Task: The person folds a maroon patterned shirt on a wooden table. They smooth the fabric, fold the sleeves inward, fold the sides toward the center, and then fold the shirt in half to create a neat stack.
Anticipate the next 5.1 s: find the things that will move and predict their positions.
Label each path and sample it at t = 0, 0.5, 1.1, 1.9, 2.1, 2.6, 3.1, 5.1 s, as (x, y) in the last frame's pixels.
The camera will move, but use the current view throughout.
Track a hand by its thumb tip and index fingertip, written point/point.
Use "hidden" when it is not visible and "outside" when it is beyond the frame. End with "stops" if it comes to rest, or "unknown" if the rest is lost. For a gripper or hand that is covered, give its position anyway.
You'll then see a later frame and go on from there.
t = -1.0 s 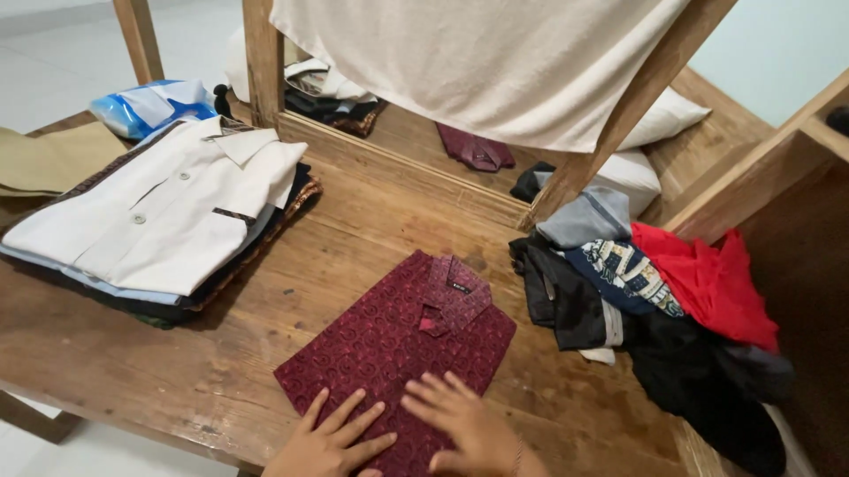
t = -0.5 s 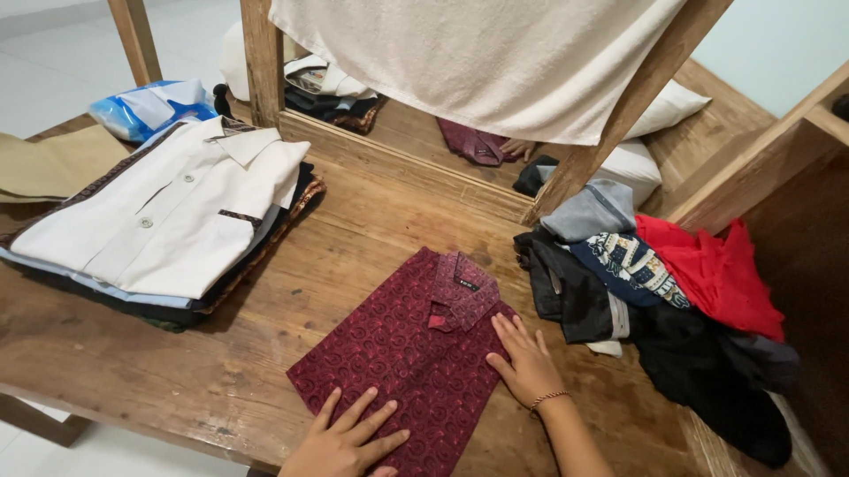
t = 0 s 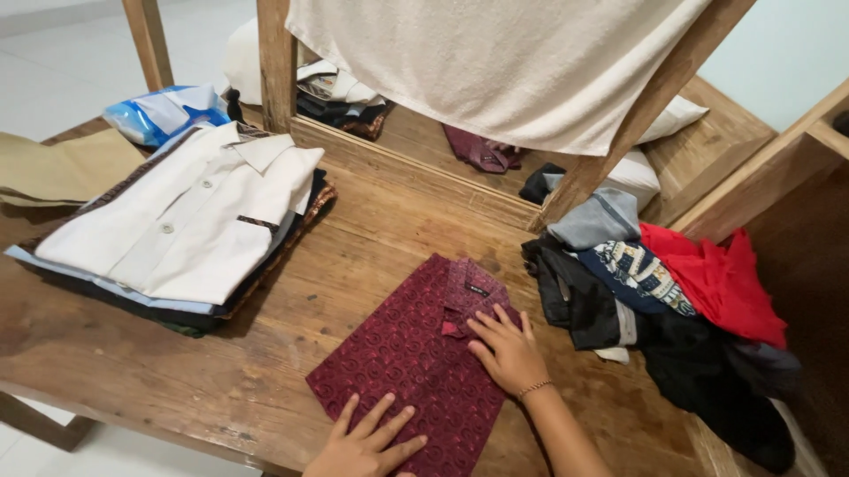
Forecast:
maroon patterned shirt: (419, 366) (419, 366) (419, 366) (419, 366) (419, 366) (419, 366) (419, 366) (454, 312)
left hand: (402, 466)/(420, 437) (404, 419)/(409, 405) (411, 418)/(415, 406) (406, 433)/(420, 415) (410, 438)/(426, 420) (412, 443)/(427, 423) (411, 443)/(426, 424) (415, 318)/(405, 306)
right hand: (474, 342)/(472, 322) (354, 348)/(370, 300) (361, 297)/(379, 251) (442, 433)/(429, 383) (485, 415)/(460, 363) (504, 366)/(509, 329) (510, 363)/(518, 328) unknown

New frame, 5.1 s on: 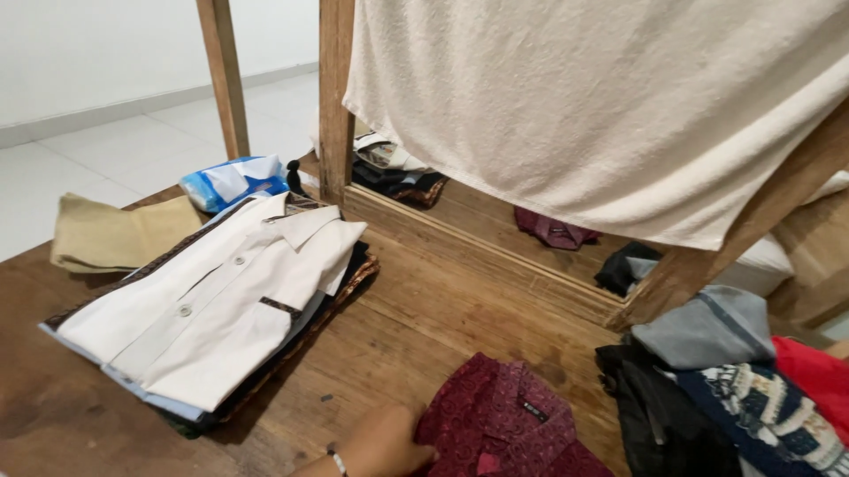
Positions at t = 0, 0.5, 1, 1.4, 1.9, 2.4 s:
maroon patterned shirt: (484, 444) (478, 456) outside outside (203, 254) (222, 285)
left hand: (427, 455)/(418, 432) (439, 447)/(450, 431) (438, 461)/(457, 438) (334, 436)/(367, 400) (185, 191)/(150, 138) (215, 266)/(220, 243)

